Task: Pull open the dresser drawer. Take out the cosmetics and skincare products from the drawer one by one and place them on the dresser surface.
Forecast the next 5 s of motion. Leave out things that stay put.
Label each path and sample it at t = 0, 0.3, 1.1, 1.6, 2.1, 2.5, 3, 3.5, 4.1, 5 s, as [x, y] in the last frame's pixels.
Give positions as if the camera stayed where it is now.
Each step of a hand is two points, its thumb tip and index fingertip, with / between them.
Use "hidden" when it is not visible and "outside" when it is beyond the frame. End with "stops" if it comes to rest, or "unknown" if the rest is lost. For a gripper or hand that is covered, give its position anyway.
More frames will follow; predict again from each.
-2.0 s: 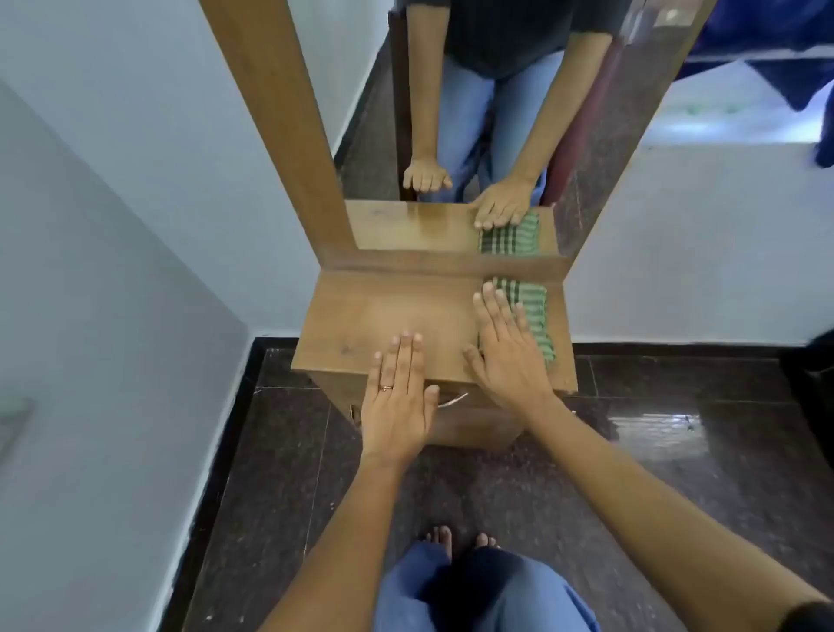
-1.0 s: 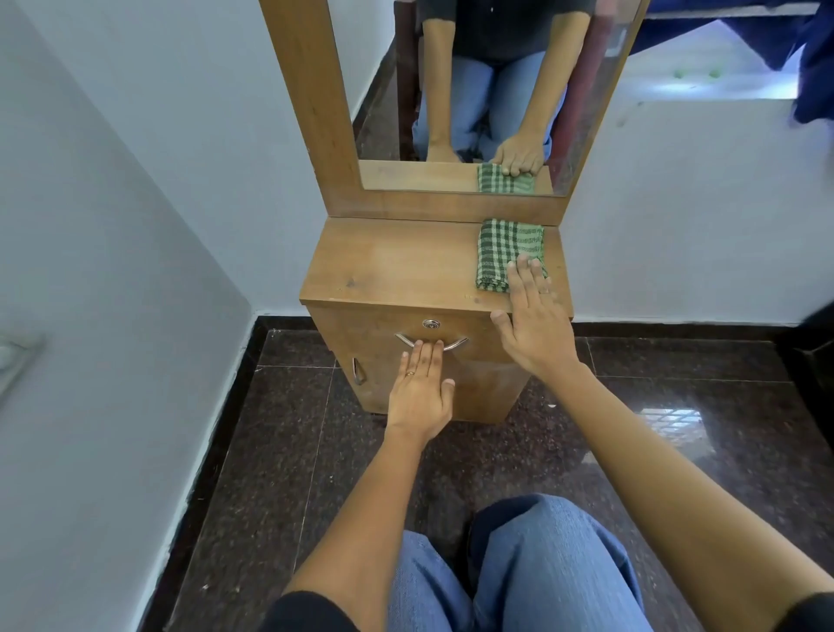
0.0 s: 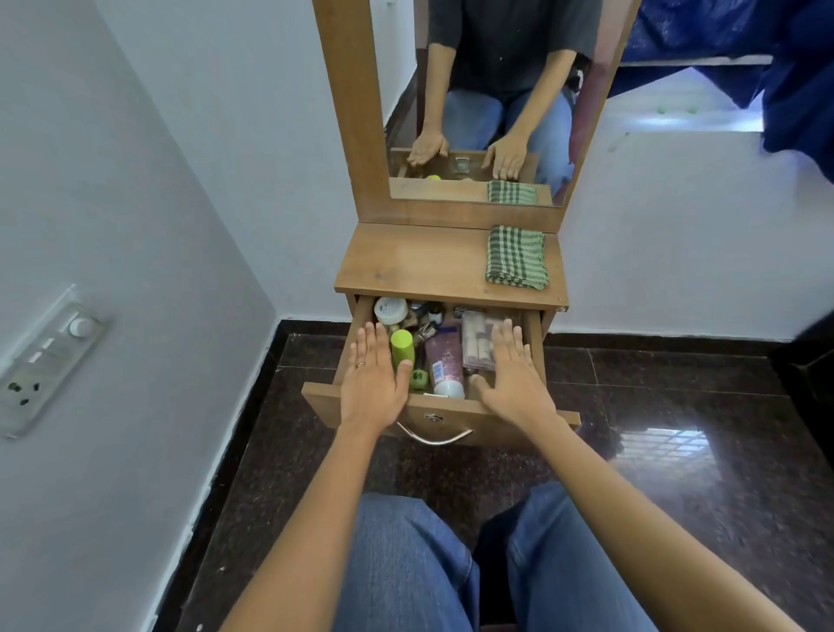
lime green bottle: [403, 348] [403, 348] [392, 380] [383, 294] [379, 230] [363, 208] stops
round white cream jar: [391, 310] [391, 310] [391, 310] [391, 310] [391, 310] [391, 310] [391, 310] [378, 333] [363, 312] [388, 233]
left hand: [404, 354]/[374, 321] [396, 377]/[368, 341] [358, 366]/[327, 340] [345, 365]/[330, 350] [345, 365]/[331, 350] [345, 364]/[330, 349] stops
right hand: [475, 373]/[498, 322] [471, 395]/[496, 344] [393, 399]/[392, 366] [382, 314]/[385, 295] [379, 249]/[390, 230] [364, 234]/[378, 220] [363, 241]/[376, 222] [376, 354]/[396, 322] [359, 339]/[380, 302] [397, 243]/[388, 226]

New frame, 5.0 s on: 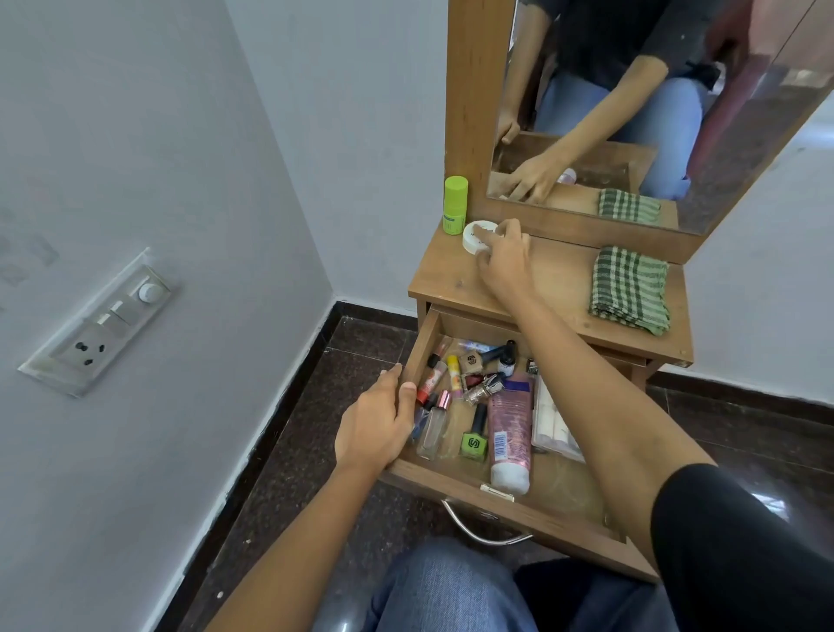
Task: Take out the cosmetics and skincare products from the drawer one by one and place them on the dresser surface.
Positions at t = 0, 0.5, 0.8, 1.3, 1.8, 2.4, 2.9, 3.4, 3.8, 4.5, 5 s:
black nail polish with white label: [507, 360] [507, 360] [507, 360] [509, 353] [520, 253] [519, 226] [523, 220] stops
beige nail polish with black cap: [476, 361] [476, 361] [476, 361] [476, 361] [476, 361] [476, 361] [476, 361] [477, 361] [488, 354] [513, 254] [518, 237]
right hand: [486, 250]/[478, 229] [495, 274]/[487, 260] [505, 358]/[516, 341] [508, 357]/[505, 340] [524, 254]/[523, 235] [524, 228]/[529, 227] [500, 355]/[477, 337] [514, 361]/[498, 343] [507, 352]/[493, 343] [524, 252]/[505, 233] [521, 257]/[522, 235]

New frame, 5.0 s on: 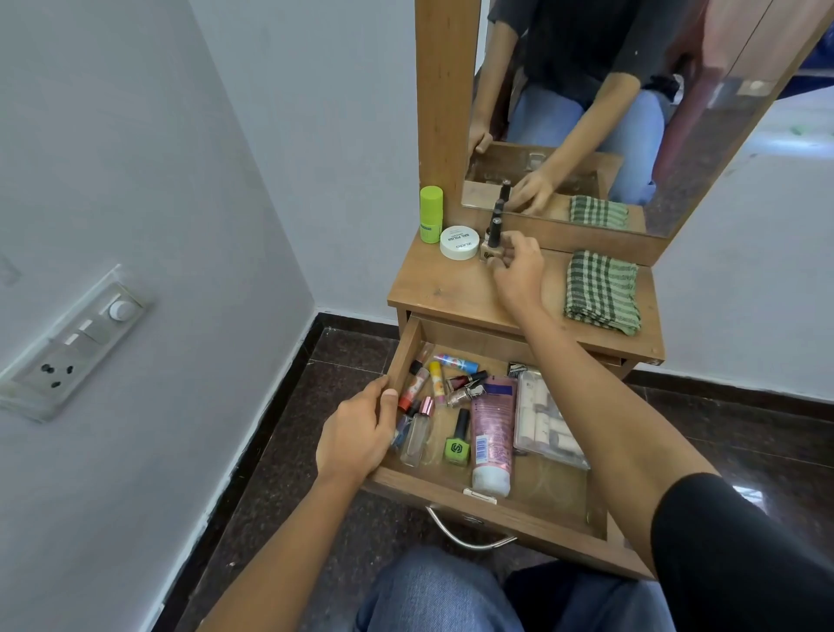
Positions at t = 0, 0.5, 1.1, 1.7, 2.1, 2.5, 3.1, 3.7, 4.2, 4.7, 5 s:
glittery rose nail polish: [464, 394] [464, 394] [462, 398] [490, 265] [482, 250] stops
dark red nail polish: [464, 381] [464, 381] [464, 381] [464, 381] [464, 381] [464, 381] [464, 381] [459, 367] [493, 270] [496, 252] [495, 251]
right hand: [498, 264]/[497, 242] [494, 255]/[504, 241] [467, 408]/[459, 379] [482, 280]/[483, 265] [476, 268]/[489, 258] [477, 259]/[490, 257] [473, 381]/[469, 359] [459, 355]/[466, 352] [487, 279]/[497, 269] [491, 266]/[501, 260] [490, 265]/[501, 262]

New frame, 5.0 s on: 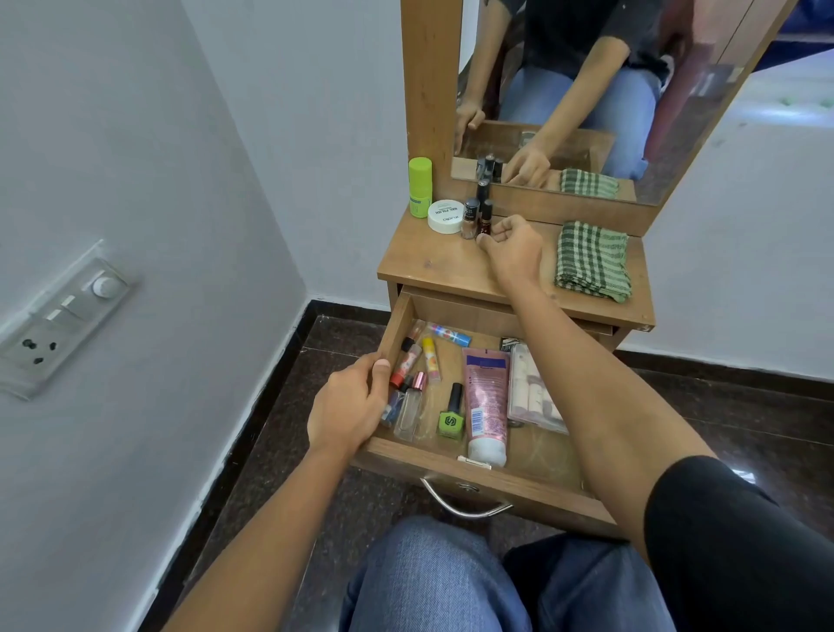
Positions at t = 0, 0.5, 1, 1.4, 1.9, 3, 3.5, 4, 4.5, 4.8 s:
blue lip balm tube: [451, 335] [444, 335] [441, 320] [422, 221] [414, 211] [408, 201] stops
pink lip balm with red cap: [405, 366] [405, 366] [405, 366] [405, 366] [405, 366] [405, 366] [403, 369] [430, 236] [417, 222] [422, 216]
right hand: [480, 236]/[492, 233] [457, 340]/[461, 330] [459, 329]/[464, 319] [425, 244]/[428, 241] [422, 224]/[436, 219] [416, 359]/[407, 353] [414, 351]/[411, 343] [435, 230]/[438, 229] [407, 241]/[423, 232] [407, 232]/[426, 230]

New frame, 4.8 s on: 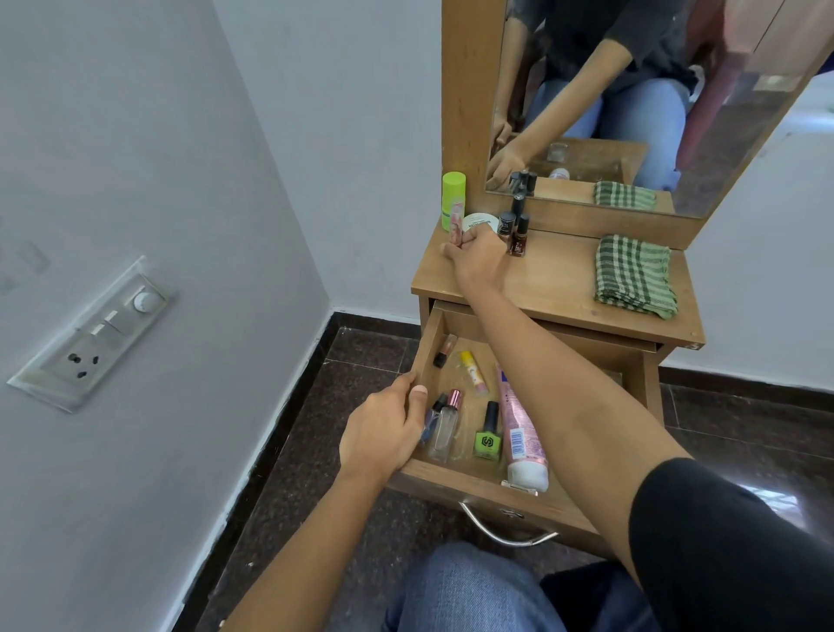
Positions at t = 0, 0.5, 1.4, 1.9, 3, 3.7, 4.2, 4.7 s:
small nude lipstick with black cap: [444, 352] [444, 352] [444, 352] [444, 349] [455, 252] [453, 243] stops
yellow lip balm tube: [473, 371] [473, 371] [473, 371] [473, 371] [473, 371] [473, 371] [461, 367] [447, 332]
right hand: [440, 247]/[460, 244] [442, 242]/[466, 241] [440, 350]/[453, 352] [447, 340]/[459, 339] [454, 262]/[457, 256] [454, 252]/[459, 249] [453, 363]/[473, 369] [451, 335]/[456, 332]

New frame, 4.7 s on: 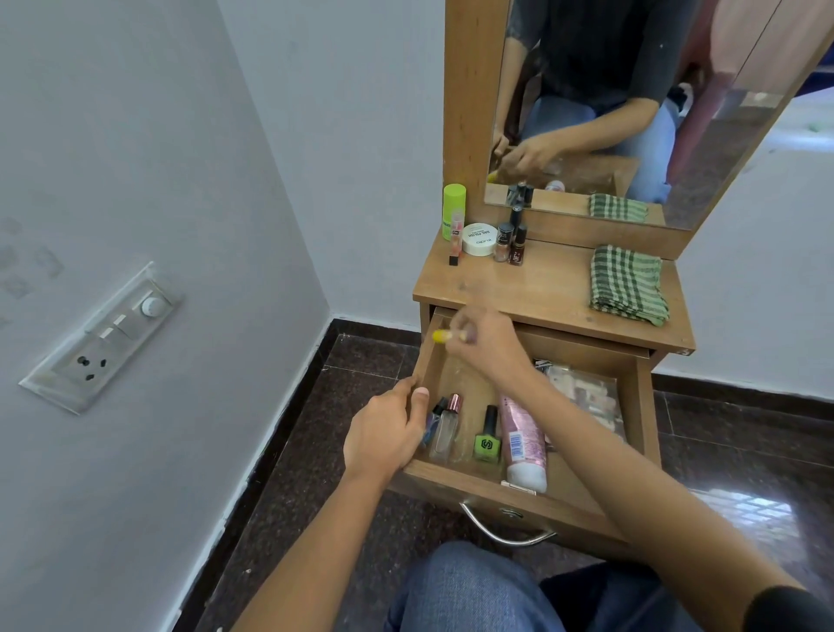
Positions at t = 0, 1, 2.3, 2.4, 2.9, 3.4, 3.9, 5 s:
yellow lip balm tube: [450, 336] [453, 254] stops
clear perfume bottle with pink cap: [444, 430] [444, 430] [447, 427] [447, 428] [449, 422] [476, 258] [478, 244] [474, 238]
right hand: [452, 340]/[457, 337] [445, 272]/[456, 265] [441, 435]/[454, 406] [442, 431]/[453, 405] [442, 431]/[446, 388] [470, 270]/[482, 245] [478, 268]/[489, 254] [444, 384]/[438, 375]

